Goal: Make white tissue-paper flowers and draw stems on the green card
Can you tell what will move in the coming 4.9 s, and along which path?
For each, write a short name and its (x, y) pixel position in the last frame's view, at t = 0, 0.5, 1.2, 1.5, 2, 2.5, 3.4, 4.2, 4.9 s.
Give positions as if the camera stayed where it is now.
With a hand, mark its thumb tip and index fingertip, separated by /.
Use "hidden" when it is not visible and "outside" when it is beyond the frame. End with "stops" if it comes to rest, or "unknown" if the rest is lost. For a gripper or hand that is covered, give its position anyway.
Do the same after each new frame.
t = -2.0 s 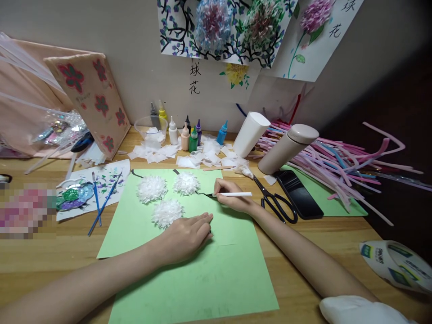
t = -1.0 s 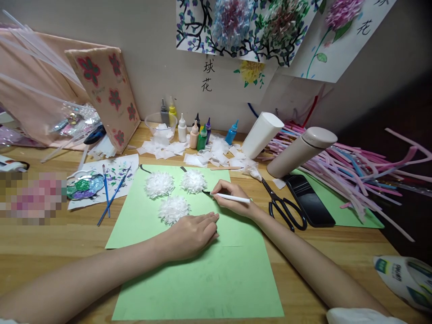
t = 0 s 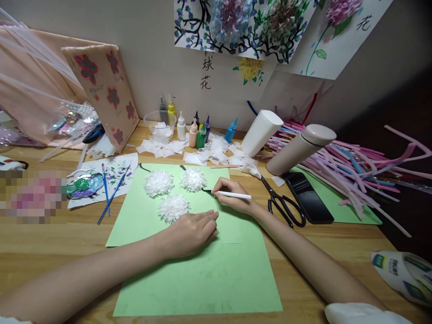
white marker pen with black tip: (230, 194) (234, 188) (233, 190) (230, 191) (234, 191) (238, 191) (238, 192) (239, 183) (231, 180)
left hand: (215, 233)/(212, 230) (215, 233)/(213, 229) (215, 232)/(214, 228) (215, 232)/(213, 228) (215, 233)/(213, 229) (214, 233)/(214, 227) (214, 233)/(213, 228) (211, 226)/(210, 221) (210, 221)/(209, 217)
right hand: (219, 196)/(218, 195) (216, 186)/(223, 190) (215, 188)/(220, 191) (212, 192)/(218, 192) (216, 190)/(222, 192) (218, 189)/(226, 190) (220, 192)/(227, 193) (222, 178)/(225, 180) (212, 180)/(220, 185)

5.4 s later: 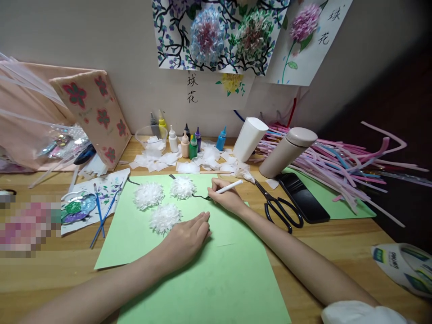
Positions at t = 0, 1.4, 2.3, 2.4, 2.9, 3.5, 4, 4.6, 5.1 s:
left hand: (208, 233)/(206, 231) (210, 221)/(212, 222) stops

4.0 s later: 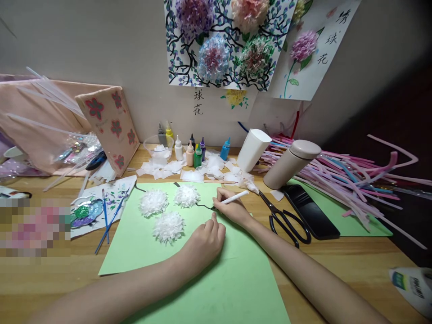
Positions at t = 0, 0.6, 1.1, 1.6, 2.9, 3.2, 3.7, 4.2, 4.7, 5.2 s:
white marker pen with black tip: (231, 199) (231, 198) (233, 198) (233, 199) (232, 199) (231, 199) (233, 198) (237, 196) (237, 205) (240, 201)

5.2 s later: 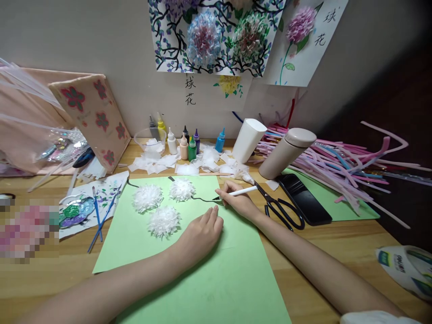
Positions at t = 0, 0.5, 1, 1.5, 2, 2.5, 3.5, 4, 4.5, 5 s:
white marker pen with black tip: (236, 193) (236, 193) (236, 193) (236, 193) (236, 194) (237, 195) (240, 194) (243, 193) stops
right hand: (217, 191)/(225, 197) (217, 191)/(225, 199) (217, 191)/(225, 199) (217, 191)/(226, 199) (219, 191)/(228, 199) (221, 193)/(229, 199) (225, 194)/(233, 200) (230, 194)/(237, 199) stops

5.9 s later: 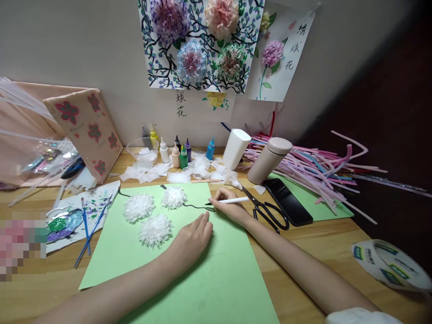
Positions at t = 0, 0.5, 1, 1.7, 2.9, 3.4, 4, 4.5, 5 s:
white marker pen with black tip: (227, 201) (226, 202) (230, 200) (233, 202) (203, 197) (205, 197) (209, 195) stops
right hand: (211, 201)/(217, 203) (210, 200)/(219, 206) (217, 201)/(225, 206) (222, 202)/(230, 206) (188, 196)/(196, 201) (192, 198)/(199, 202) (198, 197)/(204, 199) stops

